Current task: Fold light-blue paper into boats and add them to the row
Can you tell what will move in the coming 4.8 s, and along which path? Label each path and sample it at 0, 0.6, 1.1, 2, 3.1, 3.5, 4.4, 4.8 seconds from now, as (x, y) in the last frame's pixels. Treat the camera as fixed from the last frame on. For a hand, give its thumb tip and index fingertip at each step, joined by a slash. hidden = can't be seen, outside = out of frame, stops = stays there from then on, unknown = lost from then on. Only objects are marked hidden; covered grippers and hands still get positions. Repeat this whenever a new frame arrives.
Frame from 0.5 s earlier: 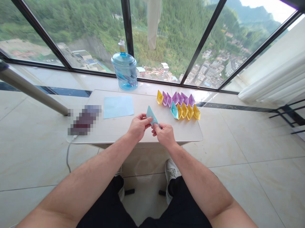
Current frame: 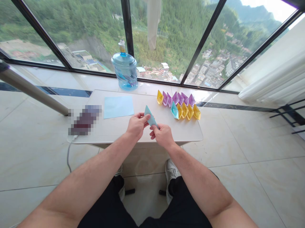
light-blue paper boat: (151, 117) (151, 117) (148, 119) (150, 118) (168, 111) stops
left hand: (151, 115)/(148, 116) (144, 112)/(145, 114) (151, 117)/(148, 116) (153, 117)/(149, 115) (152, 118)/(150, 115) (153, 119)/(151, 115) stops
right hand: (152, 126)/(150, 130) (156, 126)/(156, 122) (152, 131)/(153, 134) (154, 130)/(155, 135) (170, 120)/(170, 123) (168, 120)/(170, 121) stops

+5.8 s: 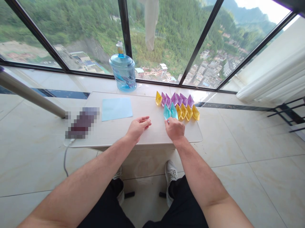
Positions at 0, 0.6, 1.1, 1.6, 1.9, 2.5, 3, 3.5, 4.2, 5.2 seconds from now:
light-blue paper sheet: (117, 108) (117, 108) (117, 108) (115, 108) (123, 103) (144, 120) (150, 123) stops
left hand: (153, 121)/(150, 118) (151, 121)/(149, 118) (127, 122)/(127, 117) (125, 124)/(123, 122) (112, 110)/(107, 105) (125, 118)/(122, 119) (143, 120)/(140, 121) (143, 119)/(139, 121) (139, 119)/(135, 121) (139, 118)/(136, 121)
right hand: (167, 121)/(168, 123) (159, 121)/(162, 126) (134, 115)/(133, 113) (128, 113)/(129, 113) (134, 107)/(134, 107) (159, 128)/(157, 124) (159, 123)/(163, 128) (162, 120)/(165, 125) (161, 119)/(164, 124) (161, 120)/(162, 117)

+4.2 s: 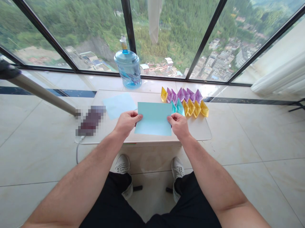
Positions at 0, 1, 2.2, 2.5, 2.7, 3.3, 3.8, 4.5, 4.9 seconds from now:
light-blue paper sheet: (154, 118) (154, 118) (152, 118) (148, 115) (149, 114) (151, 108) stops
left hand: (144, 116)/(140, 118) (145, 115)/(141, 118) (144, 115)/(140, 117) (140, 115)/(136, 116) (139, 114)/(137, 109) (142, 112)/(140, 116) (142, 110)/(137, 114) (142, 111)/(139, 110) (142, 110)/(139, 110)
right hand: (167, 116)/(170, 121) (167, 117)/(168, 114) (165, 116)/(166, 116) (163, 122)/(160, 113) (161, 122)/(160, 117) (162, 116)/(163, 119) (163, 115)/(165, 120) stops

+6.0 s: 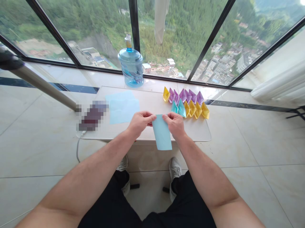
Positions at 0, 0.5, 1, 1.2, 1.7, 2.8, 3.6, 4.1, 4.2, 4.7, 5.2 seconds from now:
light-blue paper sheet: (162, 132) (160, 129) (158, 125) (154, 131) (156, 124) stops
left hand: (159, 117)/(154, 119) (159, 114)/(154, 119) (157, 114)/(154, 117) (159, 119)/(154, 122) (155, 119)/(151, 121) (149, 118)/(148, 121) (150, 129)/(155, 125) (150, 129)/(154, 123) (150, 129)/(154, 123) (150, 129)/(154, 123) (153, 129)/(154, 122)
right hand: (162, 115)/(166, 121) (165, 112)/(167, 118) (167, 110)/(168, 116) (161, 115)/(161, 116) (165, 112)/(167, 117) (160, 117)/(162, 120) (159, 122)/(159, 122) (160, 125)/(155, 125) stops

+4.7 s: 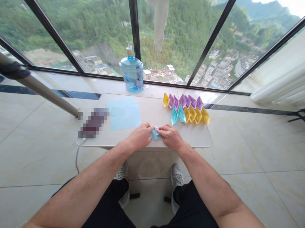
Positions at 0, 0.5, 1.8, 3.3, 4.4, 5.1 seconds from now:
light-blue paper sheet: (156, 134) (156, 132) (157, 133) (159, 135) (161, 141) (159, 134)
left hand: (151, 135)/(155, 128) (154, 135)/(155, 128) (154, 137)/(157, 132) (154, 137)/(158, 132) (156, 140)/(158, 137) (155, 144)/(156, 137)
right hand: (161, 133)/(155, 132) (160, 133)/(155, 132) (162, 135)/(156, 134) (162, 134)/(158, 132) (163, 131)/(157, 125) (166, 146)/(163, 145)

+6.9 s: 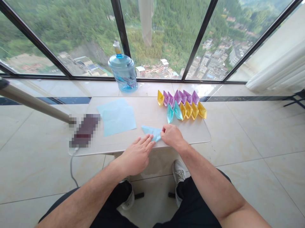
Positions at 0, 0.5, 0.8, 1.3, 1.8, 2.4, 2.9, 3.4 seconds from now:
left hand: (146, 158)/(154, 143) (146, 158)/(154, 143) (147, 158)/(154, 143) (149, 155)/(157, 141) (150, 153)/(157, 140) (150, 153)/(158, 140) (149, 155)/(157, 138) (154, 139)/(154, 139)
right hand: (163, 132)/(162, 133) (163, 131)/(162, 133) (163, 132)/(162, 133) (162, 131)/(162, 133) (160, 140)/(159, 139) (172, 137)/(170, 130) (161, 143)/(159, 137) (160, 136)/(162, 135)

